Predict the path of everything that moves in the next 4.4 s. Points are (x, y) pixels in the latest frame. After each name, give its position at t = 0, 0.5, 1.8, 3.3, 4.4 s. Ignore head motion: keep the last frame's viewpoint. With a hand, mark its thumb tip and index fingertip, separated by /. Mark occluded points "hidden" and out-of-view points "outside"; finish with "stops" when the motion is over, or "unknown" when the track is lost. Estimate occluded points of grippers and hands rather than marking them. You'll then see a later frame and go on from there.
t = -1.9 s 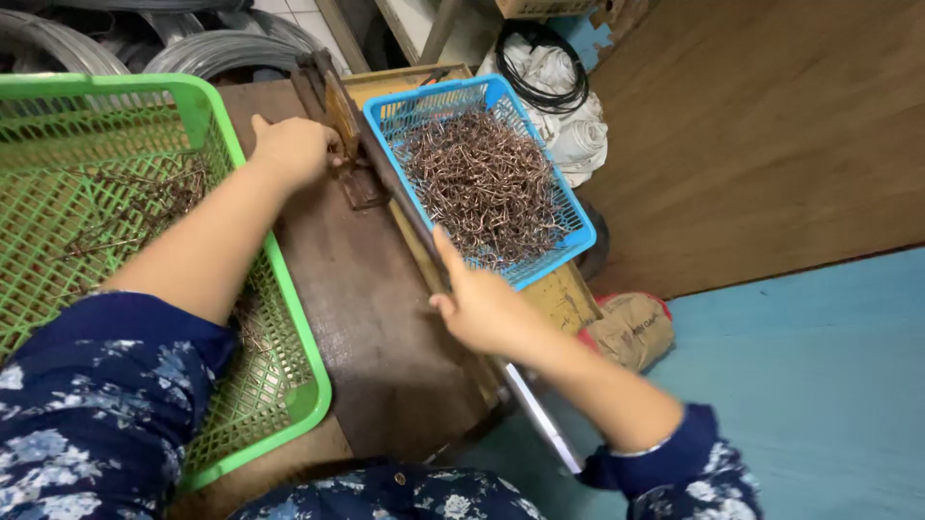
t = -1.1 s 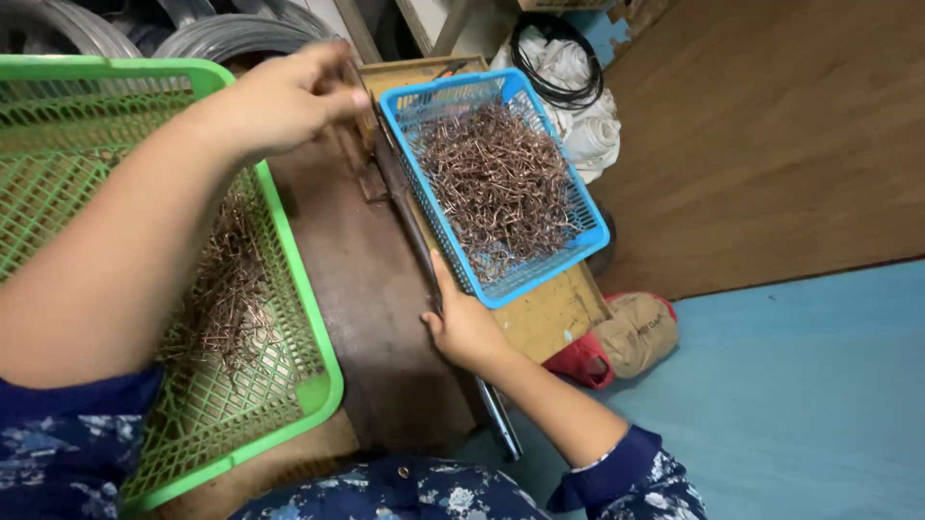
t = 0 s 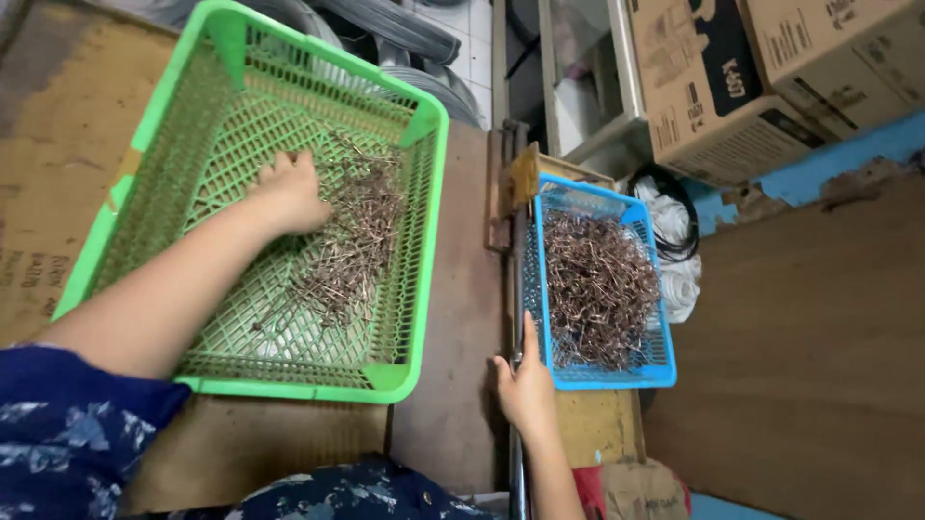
long metal press lever: (516, 332) (517, 332) (517, 327) (560, 323) (524, 323)
small bunch of copper wire pieces: hidden hidden (334, 215) (495, 207) (498, 219)
left hand: (321, 213)/(299, 154) (345, 231)/(346, 220) (330, 203)/(340, 206) (486, 204)/(494, 203) (583, 327)/(598, 288)
right hand: (502, 365)/(534, 315) (500, 364)/(531, 315) (499, 367)/(533, 316) (546, 361)/(571, 302) (507, 362)/(530, 334)

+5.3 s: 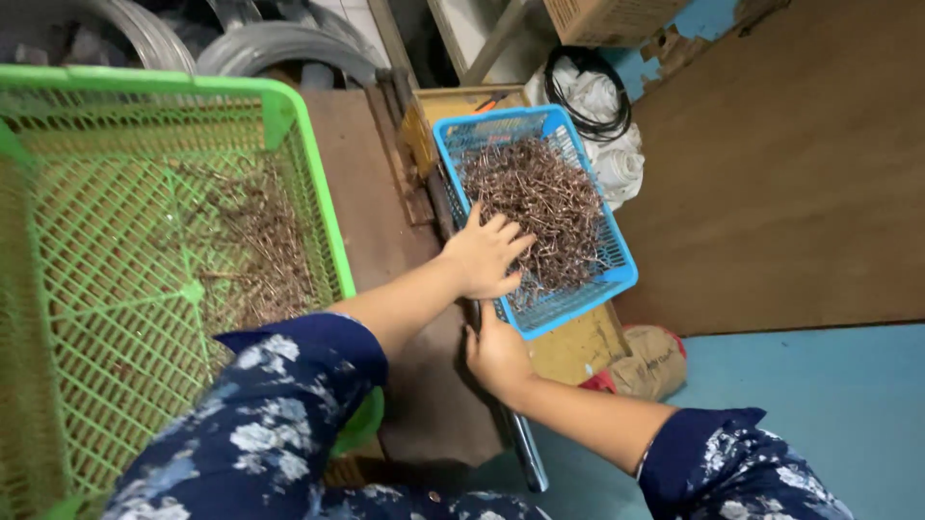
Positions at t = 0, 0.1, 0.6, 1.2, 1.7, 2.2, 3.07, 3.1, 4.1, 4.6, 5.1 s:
long metal press lever: (465, 282) (464, 280) (463, 283) (464, 288) (463, 286) (496, 287) (464, 289) (466, 288) (482, 266) (471, 271) (471, 272)
left hand: (516, 278)/(527, 238) (514, 274)/(527, 235) (517, 276)/(521, 234) (391, 174)/(395, 172) (396, 172)/(394, 166) (392, 193)/(393, 188) (476, 177)/(437, 92) (479, 171)/(419, 78) (321, 268)/(284, 210) (287, 275)/(272, 232) (288, 241)/(285, 207)
right hand: (470, 330)/(485, 299) (470, 330)/(483, 298) (469, 332)/(480, 303) (464, 339)/(475, 280) (465, 339)/(474, 280) (492, 330)/(499, 259) (467, 338)/(483, 281) (467, 338)/(483, 281) (478, 320)/(494, 267) (475, 322)/(487, 268) (474, 321)/(486, 267)

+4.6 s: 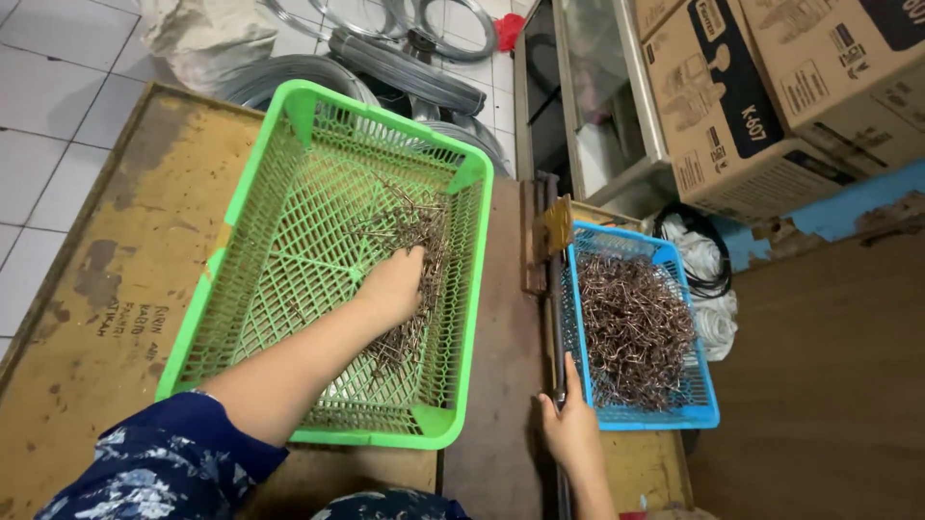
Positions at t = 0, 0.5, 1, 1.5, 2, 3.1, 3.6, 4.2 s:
small bunch of copper wire pieces: hidden (441, 250) (443, 245) (423, 261) (425, 256) hidden (381, 241) (427, 258)
left hand: (410, 296)/(414, 259) (432, 267)/(438, 243) (441, 248)/(448, 242) (420, 261)/(425, 227) (428, 246)/(439, 224) (360, 257)/(369, 232) (374, 250)/(373, 246) (429, 265)/(421, 254)

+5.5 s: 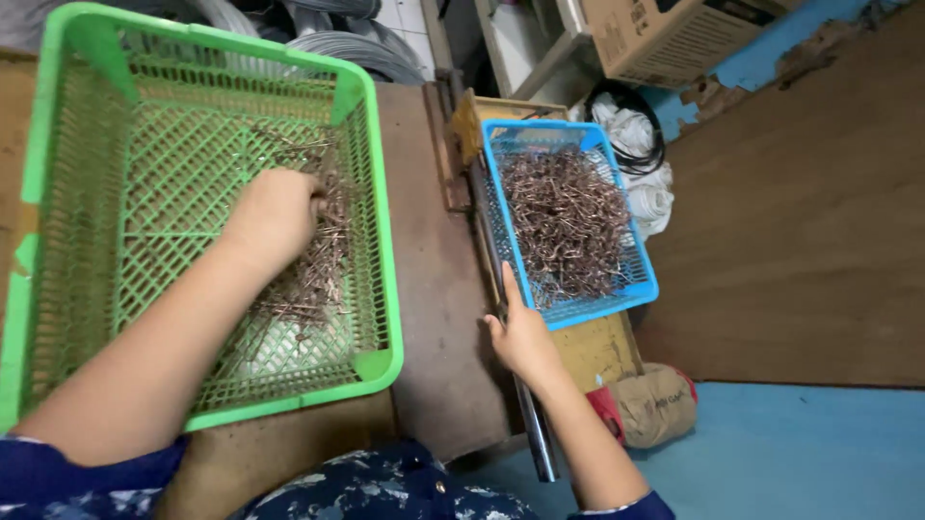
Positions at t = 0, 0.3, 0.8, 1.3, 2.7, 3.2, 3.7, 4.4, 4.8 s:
long metal press lever: (496, 274) (537, 267) (550, 256) (541, 263) (511, 271) (503, 274) stops
small bunch of copper wire pieces: (324, 199) (433, 171) (438, 154) (464, 163) (480, 179) (480, 179) (480, 179) (472, 174) (469, 172)
left hand: (315, 206)/(318, 205) (419, 175)/(419, 166) (425, 159)/(426, 155) (452, 161)/(450, 160) (584, 291)/(589, 234) (581, 291)/(584, 245) (571, 285)/(582, 244) (515, 196)/(507, 162) (442, 164)/(445, 170)
right hand: (489, 324)/(507, 268) (528, 310)/(542, 244) (541, 301)/(554, 240) (535, 301)/(548, 243) (497, 315)/(513, 308) (487, 319)/(503, 319) (484, 322)/(501, 326) (497, 316)/(513, 292) (498, 318)/(514, 287)

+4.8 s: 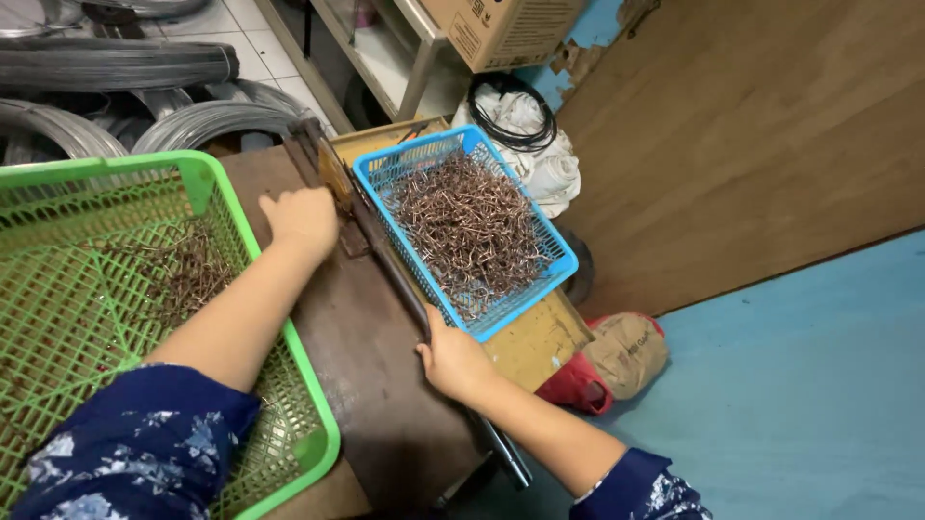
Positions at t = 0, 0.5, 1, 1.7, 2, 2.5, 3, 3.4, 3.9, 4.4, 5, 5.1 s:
long metal press lever: (412, 303) (412, 302) (435, 284) (409, 309) (405, 304) (410, 291) (409, 282) (410, 286) (413, 290) (410, 294) stops
small bunch of copper wire pieces: (343, 214) (337, 211) (350, 237) hidden hidden hidden hidden hidden hidden hidden hidden hidden
small bunch of copper wire pieces: hidden hidden hidden hidden hidden hidden hidden hidden (204, 285) (203, 290) (222, 271) (228, 275)
left hand: (314, 215)/(322, 218) (318, 206)/(323, 202) (338, 237)/(342, 234) (364, 218)/(352, 207) (298, 221)/(278, 207) (256, 280)/(194, 244) (238, 304)/(221, 295) (216, 320)/(219, 313) (203, 294)/(209, 283) (206, 298)/(197, 292) (221, 288)/(213, 274) (224, 285)/(219, 276)
right hand: (422, 349)/(428, 311) (423, 352)/(429, 307) (435, 324)/(435, 261) (417, 360)/(425, 309) (418, 354)/(427, 303) (422, 338)/(429, 296) (424, 330)/(428, 295) (423, 335)/(427, 301) (425, 337)/(429, 307) (422, 336)/(430, 307) (418, 343)/(417, 291) (416, 343)/(413, 290)

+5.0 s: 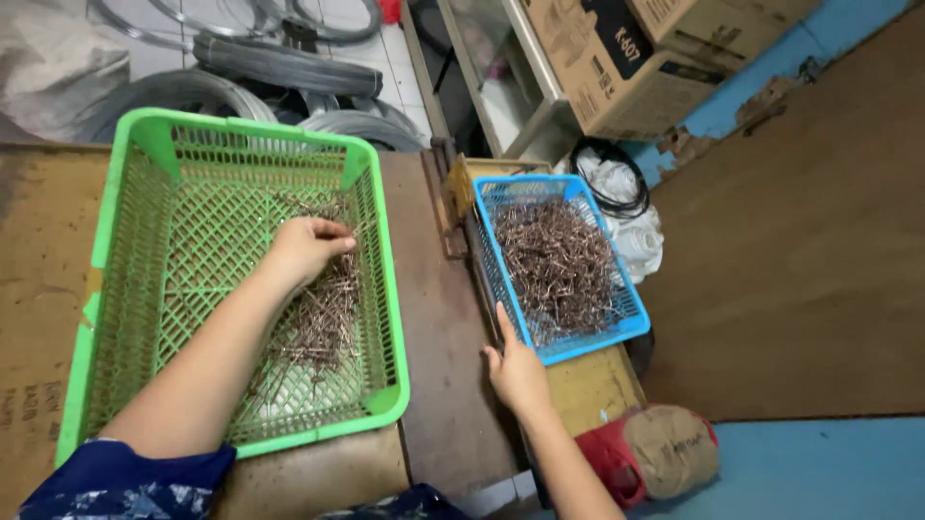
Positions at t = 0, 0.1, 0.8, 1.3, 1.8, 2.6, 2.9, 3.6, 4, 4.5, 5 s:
long metal press lever: (493, 315) (492, 310) (500, 308) (509, 306) (512, 300) (517, 302) (515, 298) (496, 304) (497, 305) (496, 317) (491, 314)
small bunch of copper wire pieces: (354, 235) (358, 240) (422, 203) (427, 212) (438, 207) (438, 212) (449, 213) (453, 215) (448, 213) (460, 216) (460, 216)
left hand: (350, 248)/(346, 236) (353, 247)/(350, 239) (406, 209)/(405, 202) (412, 210)/(405, 210) (422, 210)/(412, 210) (408, 220)/(409, 211) (444, 218)/(442, 214) (445, 223)/(440, 211) (441, 221)/(439, 213) (538, 265)/(539, 230) (562, 322)/(557, 278)
right hand: (489, 352)/(502, 305) (487, 351)/(499, 303) (489, 353)/(505, 298) (506, 348)/(518, 290) (511, 344)/(520, 288) (515, 343)/(525, 287) (513, 341)/(522, 285) (494, 352)/(506, 299) (494, 354)/(506, 301) (489, 356)/(505, 325) (491, 359)/(509, 355)

